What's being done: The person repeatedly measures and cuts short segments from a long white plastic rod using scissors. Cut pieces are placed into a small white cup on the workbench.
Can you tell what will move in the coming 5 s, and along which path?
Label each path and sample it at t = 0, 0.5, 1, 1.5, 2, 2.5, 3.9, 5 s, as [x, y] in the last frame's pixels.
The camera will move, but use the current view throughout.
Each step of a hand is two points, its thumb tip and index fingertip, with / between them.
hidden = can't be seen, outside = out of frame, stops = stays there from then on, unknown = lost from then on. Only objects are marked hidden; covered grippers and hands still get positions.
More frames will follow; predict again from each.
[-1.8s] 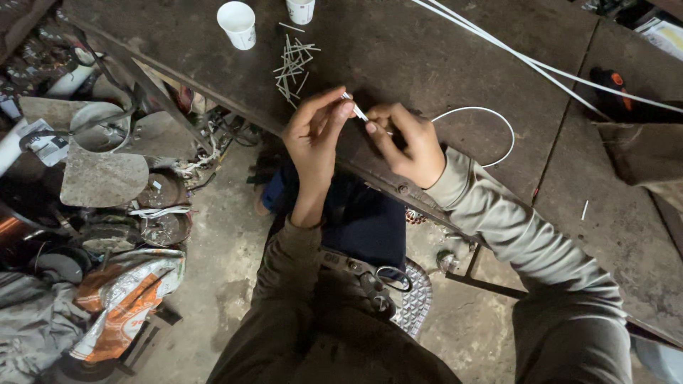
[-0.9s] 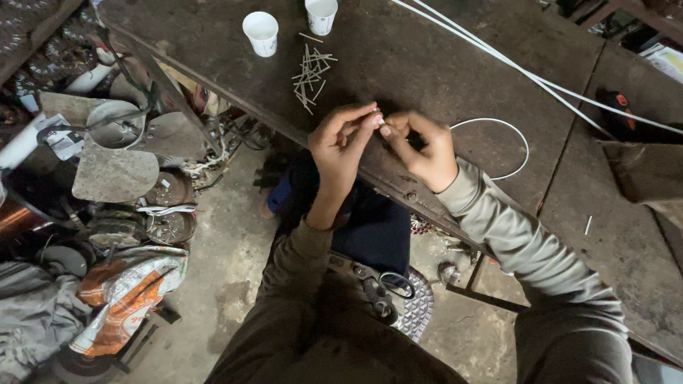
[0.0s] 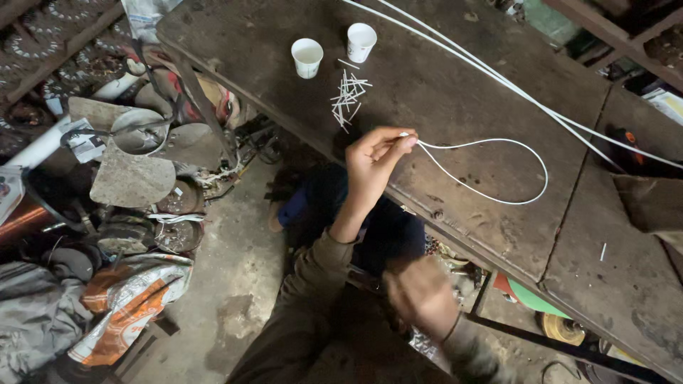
long white plastic rod: [546, 179] [540, 172] [536, 160] [552, 169] [557, 171] [552, 162] [532, 120] [532, 120]
large metal scissors: [374, 284] [385, 295] [412, 250] [394, 203] [389, 194] [390, 196] [377, 203] [382, 307]
short white plastic piece: [407, 135] [400, 135] [385, 133] [390, 149] [392, 152] [397, 155] [387, 138] hidden
left hand: [409, 140]/[409, 130] [402, 139]/[402, 131] [388, 136]/[386, 128] [390, 151]/[387, 144] [392, 154]/[391, 151] [398, 157]/[396, 153] [388, 140]/[385, 132] [364, 84]/[363, 78]
right hand: [403, 285]/[404, 273] [406, 327]/[411, 315] [405, 292]/[399, 275] [371, 242]/[378, 230] [367, 221]/[375, 190] [362, 218]/[367, 203] [359, 238]/[359, 230] [461, 261]/[453, 240]

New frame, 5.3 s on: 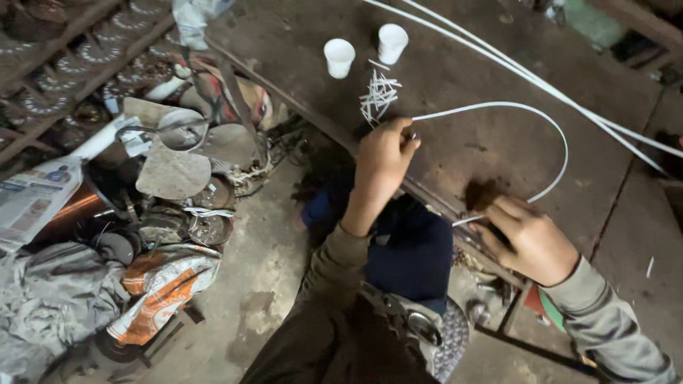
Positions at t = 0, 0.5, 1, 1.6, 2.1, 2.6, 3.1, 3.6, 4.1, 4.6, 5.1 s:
long white plastic rod: [546, 116] [514, 103] [526, 116] [459, 108] [480, 158] [505, 148] [429, 134] [402, 151] [500, 94] [510, 174] [526, 182]
short white plastic piece: hidden hidden hidden [450, 154] [412, 141] [376, 129] [341, 117] [305, 109] [358, 119] [420, 131] [426, 135]
left hand: [418, 138]/[409, 121] [397, 133]/[389, 123] [416, 144]/[415, 134] [448, 146]/[459, 143] [489, 175]/[497, 173] [490, 166]/[491, 163] [331, 108]/[326, 94] [303, 104]/[286, 88] [369, 120]/[363, 109] [418, 135]/[413, 119] [423, 133]/[421, 120]
right hand: [480, 233]/[484, 215] [440, 160]/[442, 152] [438, 127]/[447, 122] [439, 203]/[451, 192] [500, 91]/[502, 72] [527, 48]/[527, 53] [458, 156]/[463, 155] [444, 173]/[449, 171] [506, 124]/[518, 117] [433, 140]/[437, 137] [432, 151]/[437, 148]

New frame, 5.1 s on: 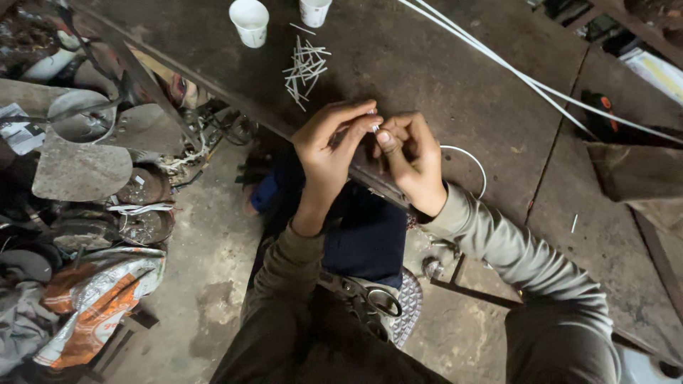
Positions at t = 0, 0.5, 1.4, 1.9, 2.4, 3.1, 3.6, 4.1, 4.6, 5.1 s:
long white plastic rod: [481, 171] [492, 171] [495, 158] [511, 150] [535, 156] [548, 198] [533, 190] [520, 172] [517, 170] [507, 139]
large metal scissors: [361, 295] [361, 295] [361, 295] [356, 289] [388, 294] [392, 202] [379, 187] [377, 183] stops
short white plastic piece: [374, 119] [378, 122] [364, 112] [352, 103] [342, 110] [392, 138] [380, 134] [378, 134] [383, 139] [383, 137]
left hand: [370, 117]/[366, 102] [374, 115]/[370, 102] [366, 116]/[365, 112] [355, 108]/[350, 104] [346, 115]/[346, 116] [393, 140]/[390, 146] [382, 135]/[377, 143] stops
right hand: [381, 135]/[387, 131] [382, 133]/[385, 128] [403, 149]/[416, 127] [386, 329]/[383, 305] [386, 331]/[395, 330] [357, 239]/[369, 201] [349, 211]/[356, 188] [348, 211]/[349, 193] [342, 211]/[355, 184] [339, 215]/[345, 202]

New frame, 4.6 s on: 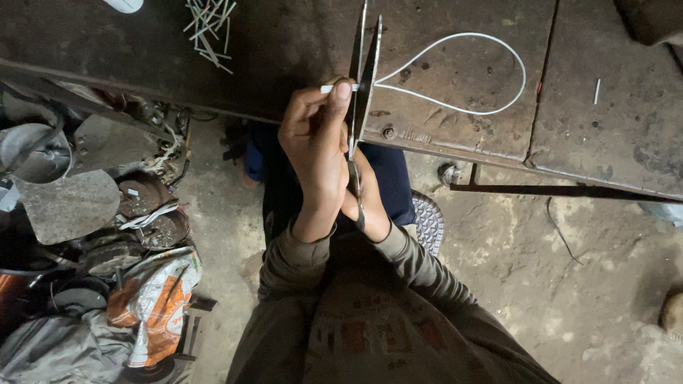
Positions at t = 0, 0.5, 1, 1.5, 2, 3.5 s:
long white plastic rod: [524, 77] [501, 35] [501, 35] [501, 35] [512, 18] [492, 131]
large metal scissors: [354, 133] [355, 135] [362, 217] [354, 242] [374, 273] [374, 273]
short white plastic piece: [338, 89] [338, 86] [238, 43] [228, 21] outside hidden
left hand: [340, 92]/[339, 96] [339, 87]/[336, 95] [241, 46]/[234, 40] [224, 16]/[212, 2] [214, 11]/[212, 2] [474, 173]/[482, 169]
right hand: [327, 182]/[333, 144] [327, 184]/[329, 167] [374, 239]/[376, 228] [398, 252]/[377, 238] [442, 144]/[441, 129] outside/[538, 6]

